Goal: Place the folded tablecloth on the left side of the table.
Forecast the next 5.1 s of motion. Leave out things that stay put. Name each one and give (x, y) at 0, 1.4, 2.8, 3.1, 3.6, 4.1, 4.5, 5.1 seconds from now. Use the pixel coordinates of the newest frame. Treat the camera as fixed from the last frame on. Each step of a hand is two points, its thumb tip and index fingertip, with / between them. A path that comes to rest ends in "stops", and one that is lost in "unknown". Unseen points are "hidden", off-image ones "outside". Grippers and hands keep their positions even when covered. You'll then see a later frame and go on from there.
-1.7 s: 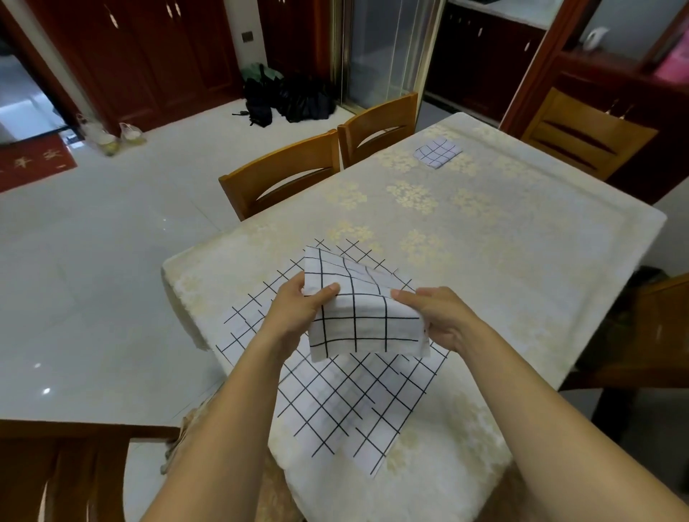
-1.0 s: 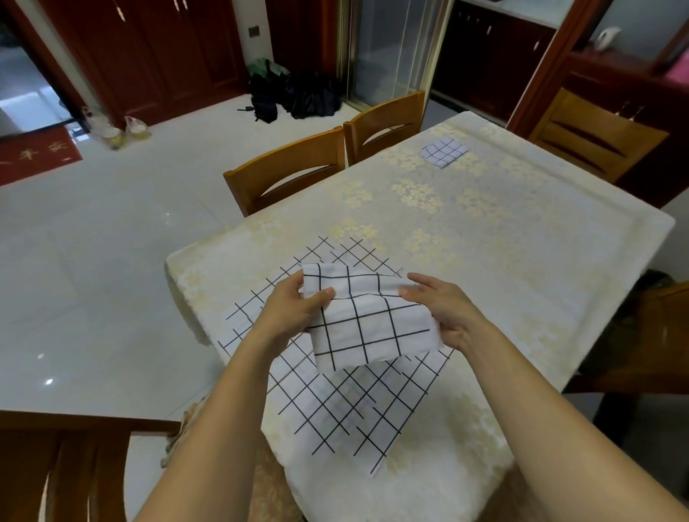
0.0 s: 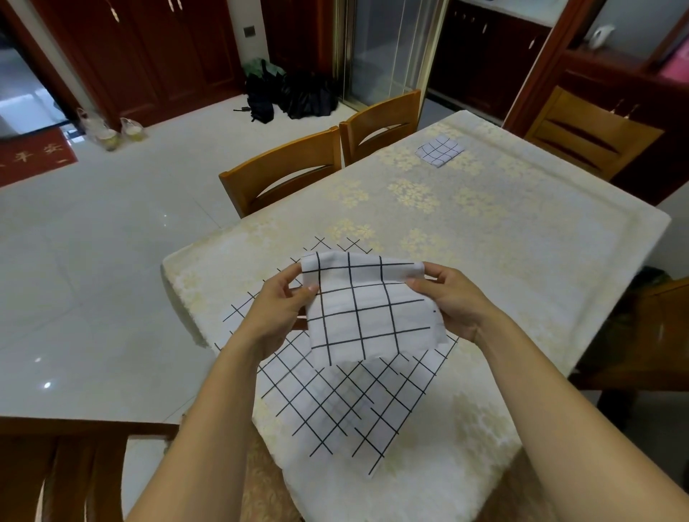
white black-grid tablecloth: (367, 308) (359, 300) (366, 291) (362, 307) (354, 373) outside outside outside
left hand: (316, 283)/(324, 263) (338, 276)/(344, 278) (304, 271)/(313, 270) (293, 279)/(302, 278) (286, 358)/(297, 355) outside outside outside
right hand: (406, 283)/(397, 272) (383, 285)/(391, 256) (406, 282)/(407, 275) (412, 305)/(403, 291) (417, 374)/(412, 387) outside outside outside

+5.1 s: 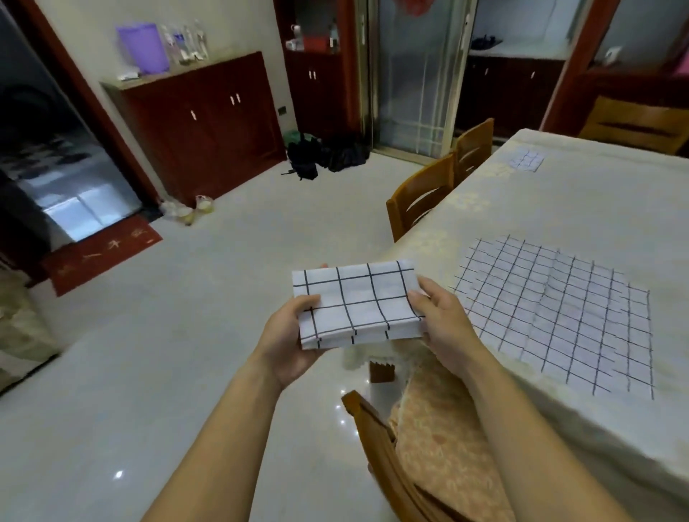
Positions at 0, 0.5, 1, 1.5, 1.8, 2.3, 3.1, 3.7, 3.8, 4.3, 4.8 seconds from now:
white black-grid tablecloth: (358, 305) (314, 240) (325, 186) (371, 136) (397, 125) (435, 100) (534, 112) (531, 151) (529, 156) (526, 165) (525, 167)
left hand: (320, 298)/(332, 273) (283, 228)/(296, 218) (299, 169)/(311, 157) (353, 119)/(364, 109) (381, 108)/(391, 100) (425, 84)/(433, 79) (530, 97)/(543, 87) (531, 141)/(542, 141) (530, 145)/(540, 147) (524, 154)/(536, 156) (524, 156)/(537, 158)
right hand: (411, 288)/(394, 276) (346, 225)/(347, 209) (344, 180)/(351, 171) (393, 133)/(398, 126) (415, 120)/(422, 115) (448, 98)/(457, 93) (537, 115)/(552, 112) (525, 150)/(537, 149) (523, 155)/(534, 155) (518, 163)/(528, 167) (516, 164)/(525, 168)

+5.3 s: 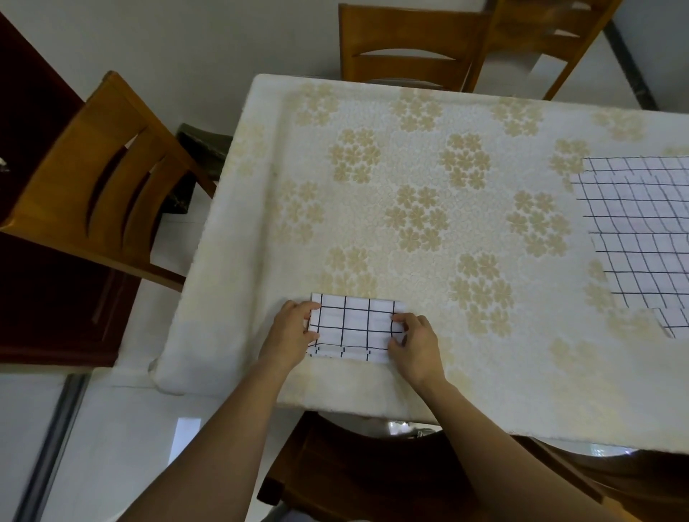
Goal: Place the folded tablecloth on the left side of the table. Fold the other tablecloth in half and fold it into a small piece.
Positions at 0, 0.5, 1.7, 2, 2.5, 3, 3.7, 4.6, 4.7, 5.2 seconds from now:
left hand: (312, 336)/(318, 307) (335, 331)/(342, 300) (342, 332)/(343, 301) (411, 337)/(399, 317) (618, 428)/(580, 390) outside outside outside outside outside
right hand: (396, 339)/(395, 319) (369, 330)/(373, 305) (396, 334)/(403, 302) (467, 326)/(464, 299) outside/(687, 385) outside outside outside outside outside

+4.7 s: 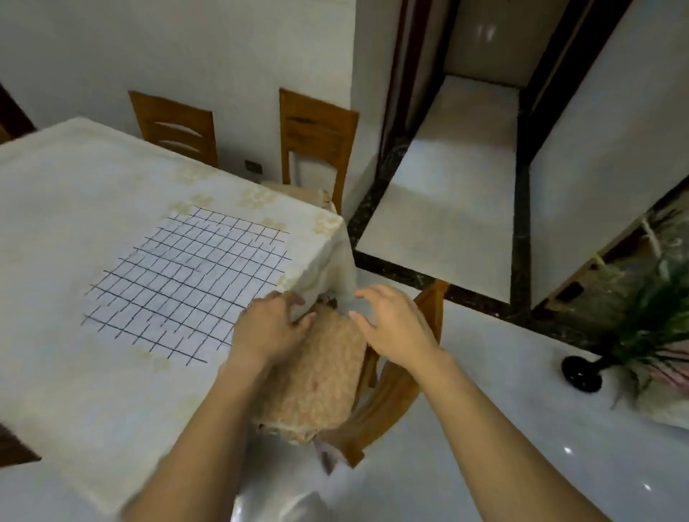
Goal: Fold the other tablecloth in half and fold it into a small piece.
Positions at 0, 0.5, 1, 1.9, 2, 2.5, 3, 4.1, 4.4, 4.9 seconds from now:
white black-grid tablecloth: (189, 282) (189, 282) (189, 282) (189, 282) (189, 282) (189, 282) (189, 282) (207, 284) (200, 275) (205, 280)
left hand: (314, 314)/(303, 303) (374, 248)/(361, 244) (382, 196)/(366, 199) (290, 190)/(277, 199) (279, 196)/(266, 206) (251, 208)/(237, 222) (224, 256)/(209, 271) (214, 280)/(217, 285) (207, 269)/(203, 281) (207, 274)/(206, 283)
right hand: (352, 311)/(353, 292) (404, 234)/(397, 222) (401, 185)/(391, 181) (299, 170)/(285, 171) (286, 177)/(272, 179) (237, 184)/(221, 189) (198, 230)/(184, 236) (184, 266)/(184, 264) (179, 257)/(175, 258) (191, 264)/(185, 268)

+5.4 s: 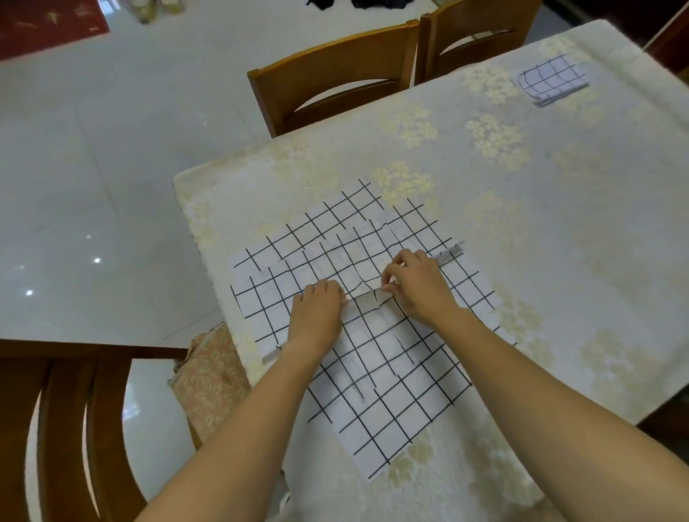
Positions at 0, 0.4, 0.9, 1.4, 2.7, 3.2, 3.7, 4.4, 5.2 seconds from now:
white black-grid tablecloth: (366, 300) (370, 286) (369, 316) (406, 354) (381, 336) (392, 297) (403, 275) (398, 283) (388, 281)
left hand: (337, 295)/(338, 297) (354, 274)/(344, 257) (358, 264)/(352, 259) (438, 305)/(428, 252) (388, 281)/(360, 296) (362, 223)/(352, 232) (369, 251)/(371, 238) (372, 275)/(364, 245) (325, 270)/(350, 260)
right hand: (384, 286)/(387, 282) (393, 259)/(398, 258) (412, 289)/(426, 286) (419, 287)/(434, 292) (431, 288)/(422, 277) (437, 285)/(433, 276) (454, 278)/(451, 255) (449, 283)/(450, 257) (476, 283)/(465, 279)

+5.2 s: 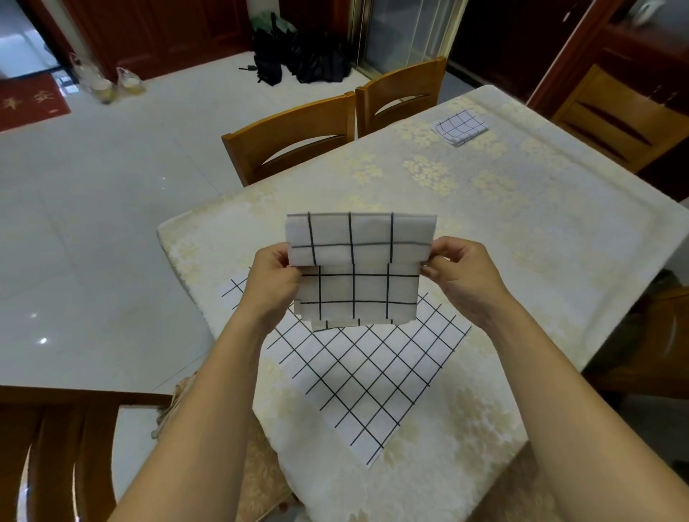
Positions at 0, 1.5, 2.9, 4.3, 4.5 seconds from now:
white black-grid tablecloth: (357, 269) (377, 280) (399, 369) outside outside
left hand: (309, 269)/(327, 256) (372, 262)/(374, 263) (380, 318)/(380, 318) outside outside
right hand: (421, 263)/(410, 257) (379, 258)/(382, 245) (461, 348)/(458, 358) outside outside

